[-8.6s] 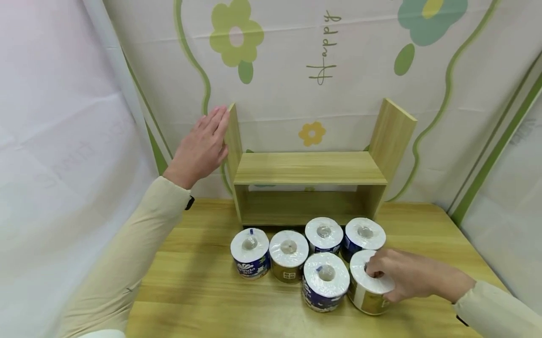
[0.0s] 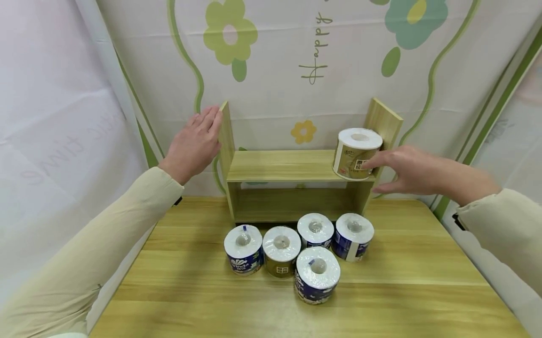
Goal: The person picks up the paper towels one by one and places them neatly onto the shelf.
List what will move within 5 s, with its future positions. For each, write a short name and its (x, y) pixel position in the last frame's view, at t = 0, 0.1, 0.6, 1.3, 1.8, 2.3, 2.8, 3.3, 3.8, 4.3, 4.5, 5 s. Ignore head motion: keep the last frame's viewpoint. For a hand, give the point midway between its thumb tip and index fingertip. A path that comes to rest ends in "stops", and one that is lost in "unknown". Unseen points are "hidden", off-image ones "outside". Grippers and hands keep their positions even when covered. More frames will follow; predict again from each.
right hand: (370, 182) (368, 190) (363, 216) (359, 236) (359, 241) (358, 245) (362, 244) (361, 243) (361, 239) (365, 241) (365, 242) (369, 242)

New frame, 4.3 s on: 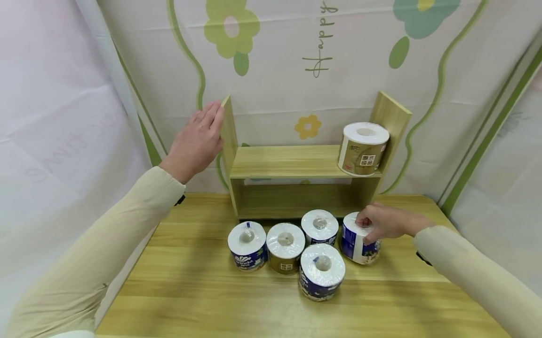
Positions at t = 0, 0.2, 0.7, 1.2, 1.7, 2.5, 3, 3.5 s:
blue-wrapped paper roll: (361, 238) (363, 239) (366, 240) (371, 239) (374, 234) (363, 217) (353, 201) (340, 184)
right hand: (370, 239) (371, 240) (375, 240) (381, 238) (385, 234) (373, 217) (362, 203) (352, 185)

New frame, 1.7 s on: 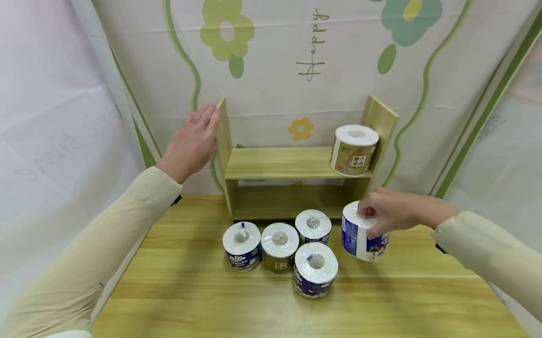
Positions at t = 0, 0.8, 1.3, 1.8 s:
blue-wrapped paper roll: (365, 231) (354, 214) (345, 199) (332, 183)
right hand: (375, 231) (364, 214) (354, 201) (344, 184)

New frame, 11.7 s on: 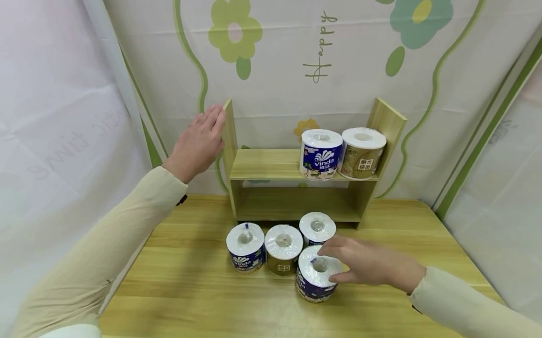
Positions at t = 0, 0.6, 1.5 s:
right hand: (324, 270) (319, 280) (326, 283)

